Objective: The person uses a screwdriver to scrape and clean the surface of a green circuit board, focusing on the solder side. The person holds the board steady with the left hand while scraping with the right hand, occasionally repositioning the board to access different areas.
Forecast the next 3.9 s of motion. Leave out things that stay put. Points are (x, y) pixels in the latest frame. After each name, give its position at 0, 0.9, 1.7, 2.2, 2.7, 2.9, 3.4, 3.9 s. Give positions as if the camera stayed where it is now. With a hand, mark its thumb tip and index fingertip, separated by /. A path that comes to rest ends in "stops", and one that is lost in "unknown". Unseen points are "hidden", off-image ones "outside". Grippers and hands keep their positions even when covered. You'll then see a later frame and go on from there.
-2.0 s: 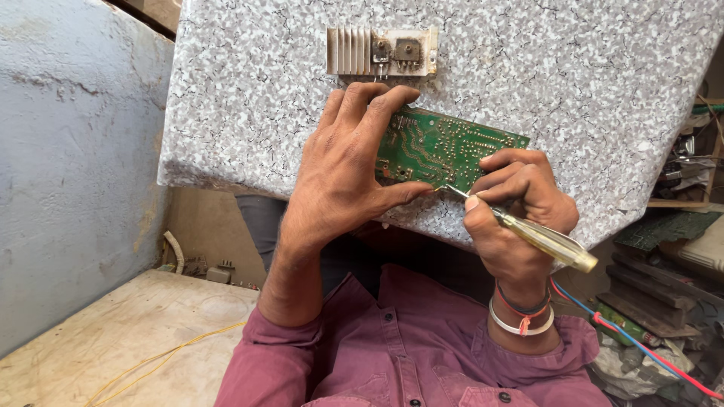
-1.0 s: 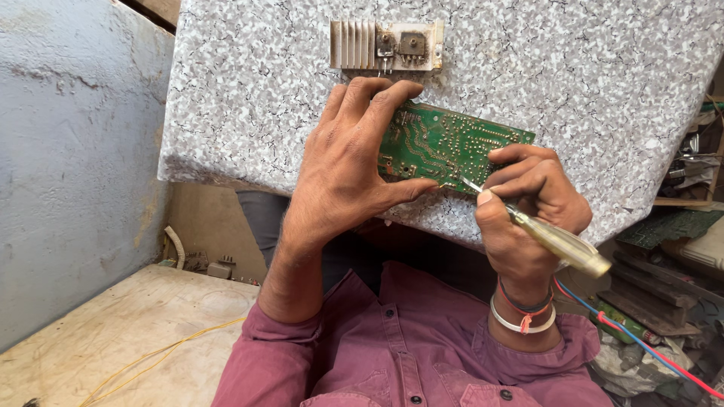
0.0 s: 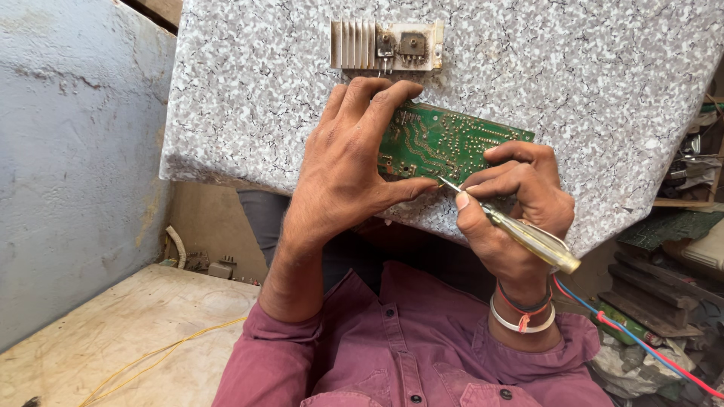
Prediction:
green circuit board with yellow jumper wire: (450, 147) (455, 143) (471, 156) (470, 141) (466, 123) (469, 127) (485, 136) (484, 135)
translucent yellowish tester screwdriver: (512, 227) (531, 213) (515, 220) (507, 205) (489, 193) (481, 198) (511, 212) (504, 209)
left hand: (430, 187)/(413, 85) (422, 159)/(409, 94) (432, 203)/(441, 103) (429, 192)/(427, 92) (433, 177)/(406, 69) (439, 183)/(413, 86) (433, 207)/(429, 102) (433, 204)/(429, 105)
right hand: (463, 193)/(477, 197) (493, 172)/(518, 171) (487, 192)/(488, 177) (480, 185)/(490, 167) (457, 183)/(474, 160) (457, 183)/(466, 164) (486, 191)/(485, 175) (482, 192)/(477, 173)

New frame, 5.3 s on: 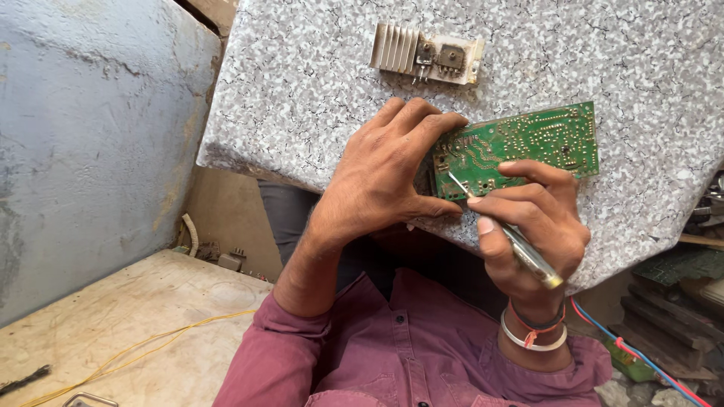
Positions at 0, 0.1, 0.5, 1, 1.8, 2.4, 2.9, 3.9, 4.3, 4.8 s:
translucent yellowish tester screwdriver: (507, 231) (522, 224) (501, 233) (509, 229) (492, 232) (496, 224) (489, 226) (503, 221) (505, 222) (515, 221)
right hand: (490, 209)/(482, 194) (501, 208)/(494, 190) (477, 218)/(471, 201) (486, 211)/(477, 196) (471, 215)/(464, 201) (475, 208)/(468, 195) (468, 212)/(462, 198) (480, 206)/(473, 192) (481, 208)/(474, 192) (491, 200)/(486, 185)

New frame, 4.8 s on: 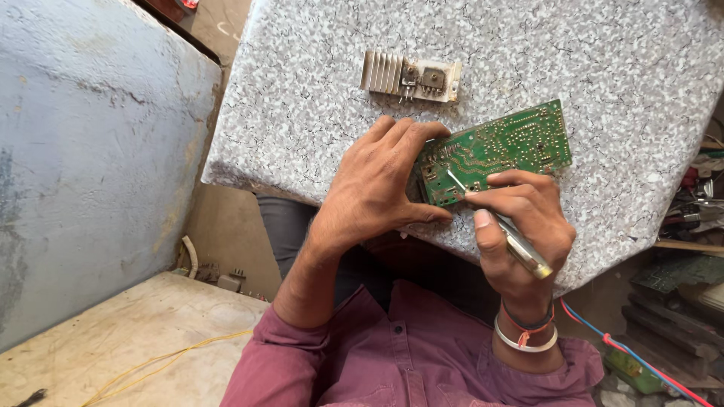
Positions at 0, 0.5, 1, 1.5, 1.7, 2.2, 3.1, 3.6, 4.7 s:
green circuit board with yellow jumper wire: (493, 154) (495, 168) (494, 170) (494, 169) (492, 169) (490, 169) (495, 169) (495, 165) (502, 170)
right hand: (479, 207)/(473, 193) (477, 211)/(482, 193) (467, 211)/(470, 194) (485, 195)/(488, 182) (478, 198)/(484, 181) (477, 208)/(475, 191) (483, 207)/(482, 190) stops

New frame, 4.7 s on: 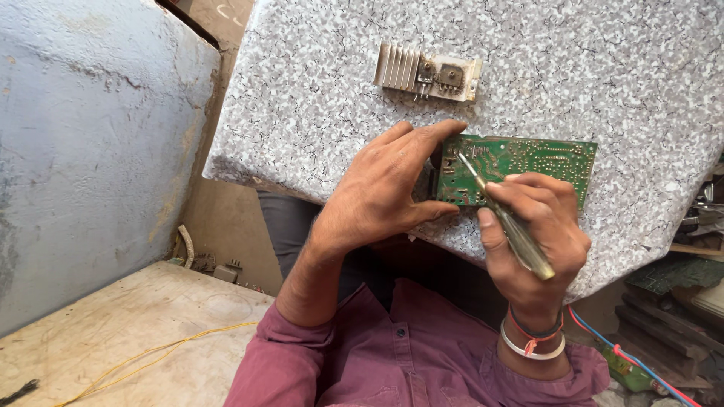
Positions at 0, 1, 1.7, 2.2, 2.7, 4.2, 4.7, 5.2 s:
green circuit board with yellow jumper wire: (515, 173) (518, 173) (516, 173) (513, 175) (513, 175) (478, 141) (466, 148) (471, 165)
translucent yellowish tester screwdriver: (508, 218) (496, 219) (534, 228) (525, 229) (521, 226) (586, 209) (567, 191) (571, 205)
left hand: (450, 214)/(457, 118) (450, 213)/(454, 125) (447, 214)/(454, 126) (447, 213)/(451, 125) (447, 212)/(452, 124) (415, 160)/(401, 112) (427, 172)/(415, 145) (443, 164)/(409, 94)
right hand: (479, 206)/(496, 190) (470, 209)/(476, 189) (503, 213)/(515, 194) (495, 213)/(502, 198) (493, 211)/(499, 195) (568, 211)/(599, 177) (543, 199)/(570, 163) (565, 219)/(574, 173)

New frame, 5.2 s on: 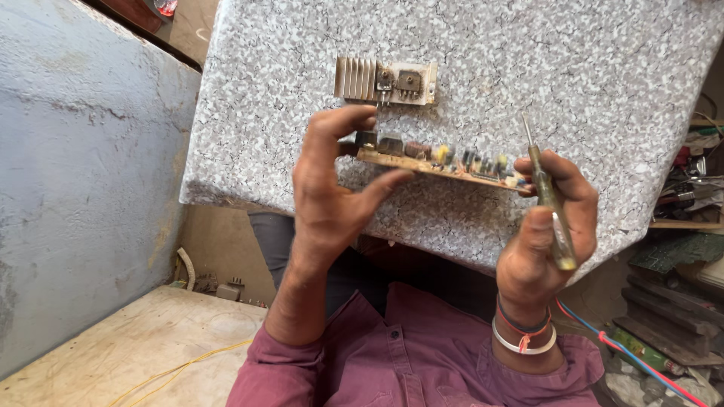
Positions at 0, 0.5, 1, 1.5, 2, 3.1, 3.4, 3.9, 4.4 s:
green circuit board with yellow jumper wire: (443, 165) (434, 175) (421, 141) (443, 163) (465, 118) (464, 120) (464, 118) stops
translucent yellowish tester screwdriver: (545, 196) (520, 182) (518, 184) (515, 194) (492, 197) (498, 223) (497, 233) (492, 235) (495, 230)
left hand: (417, 167)/(374, 103) (379, 133)/(373, 117) (377, 150)/(331, 91) (441, 271)/(419, 112) (405, 192)/(420, 113) (418, 202)/(413, 98) (426, 204)/(407, 98) (425, 191)/(405, 93) (427, 189)/(407, 96)
right hand: (538, 210)/(546, 164) (497, 190)/(519, 154) (497, 188)/(513, 154) (476, 185)/(492, 182) (456, 197)/(475, 189) (464, 207)/(466, 178) (458, 207)/(462, 190) (452, 212)/(454, 195) (455, 205)/(455, 190)

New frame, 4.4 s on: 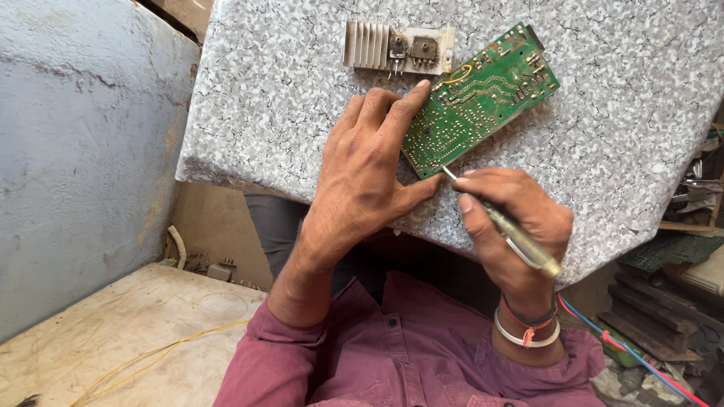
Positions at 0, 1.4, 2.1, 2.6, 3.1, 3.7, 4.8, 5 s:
green circuit board with yellow jumper wire: (477, 101) (476, 101) (466, 126) (462, 130) (467, 133) (470, 128) (475, 132) (472, 134)
translucent yellowish tester screwdriver: (503, 224) (500, 227) (510, 213) (492, 197) (489, 206) stops
left hand: (435, 178)/(422, 79) (436, 181)/(420, 82) (405, 179)/(421, 76) (428, 174)/(419, 86) (442, 171)/(422, 91) (442, 169)/(424, 77) (442, 180)/(433, 96) (442, 180)/(436, 94)
right hand: (463, 196)/(465, 181) (458, 200)/(459, 185) (472, 187)/(486, 163) (459, 172)/(475, 142) (455, 177)/(472, 151) (464, 183)/(466, 154) (465, 186)/(466, 168) (465, 188)/(464, 169)

